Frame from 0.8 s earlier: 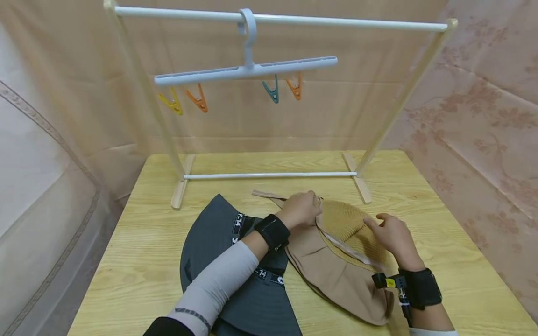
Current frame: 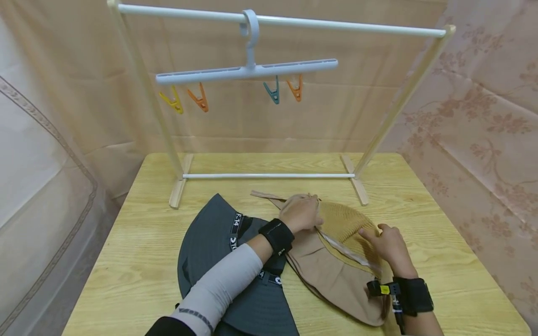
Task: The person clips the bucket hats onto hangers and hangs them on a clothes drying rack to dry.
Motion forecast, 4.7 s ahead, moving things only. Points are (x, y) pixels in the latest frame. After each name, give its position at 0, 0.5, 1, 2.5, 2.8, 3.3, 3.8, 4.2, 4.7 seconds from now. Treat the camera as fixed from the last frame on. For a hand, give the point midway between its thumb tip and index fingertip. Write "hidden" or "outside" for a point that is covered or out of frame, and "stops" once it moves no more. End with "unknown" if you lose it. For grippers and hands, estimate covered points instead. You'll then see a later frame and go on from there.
right hand: (370, 228) (367, 234) (368, 238) (372, 249) (372, 248) (372, 249) (373, 247) (370, 237) (371, 226)

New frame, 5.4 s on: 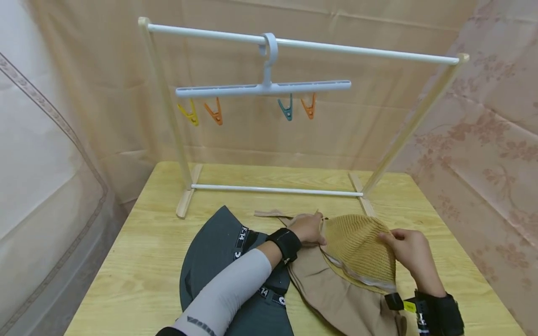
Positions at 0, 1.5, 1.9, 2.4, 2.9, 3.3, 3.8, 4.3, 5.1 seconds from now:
tan bucket hat with straw crown: (348, 273) (351, 264) (351, 257) (353, 254) (354, 249) (352, 243) (351, 239) (348, 236) (344, 236)
left hand: (326, 227) (321, 212) (319, 209) (320, 202) (322, 195) (327, 186) (329, 178) (332, 175) (336, 174)
right hand: (381, 235) (371, 210) (365, 206) (366, 202) (365, 196) (363, 193) (361, 191) (357, 187) (354, 186)

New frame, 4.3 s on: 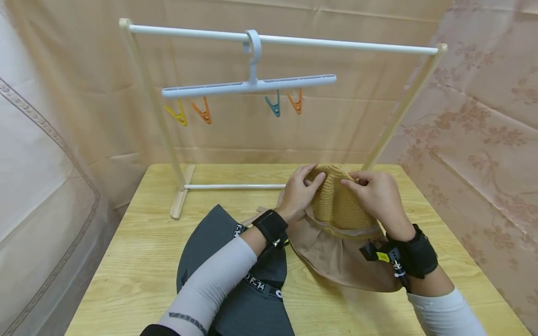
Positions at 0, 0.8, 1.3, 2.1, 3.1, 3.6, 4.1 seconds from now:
tan bucket hat with straw crown: (339, 227) (335, 227) (334, 226) (330, 223) (321, 210) (316, 203) (312, 202)
left hand: (322, 169) (326, 167) (328, 169) (329, 169) (320, 159) (314, 157) (311, 155)
right hand: (345, 179) (342, 178) (344, 179) (343, 177) (336, 159) (330, 146) (320, 140)

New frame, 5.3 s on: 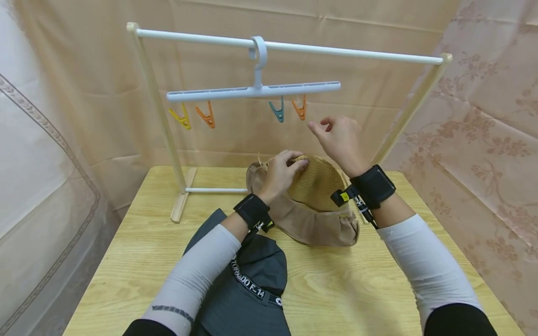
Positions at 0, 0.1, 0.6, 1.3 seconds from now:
right hand: (315, 124) (314, 122) (306, 115) (300, 109)

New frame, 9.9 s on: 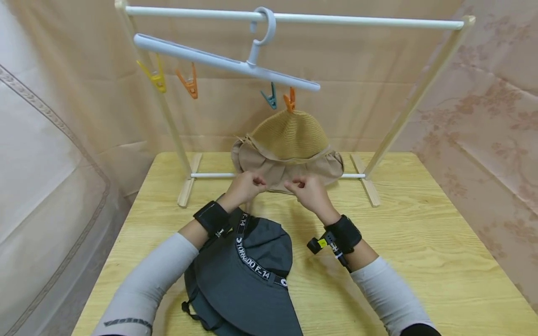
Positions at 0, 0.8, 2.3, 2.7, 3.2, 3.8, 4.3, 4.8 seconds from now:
left hand: (268, 187) (269, 206) (262, 225) (263, 222) (261, 227) stops
right hand: (289, 182) (280, 216) (285, 245) (289, 238) (288, 242) stops

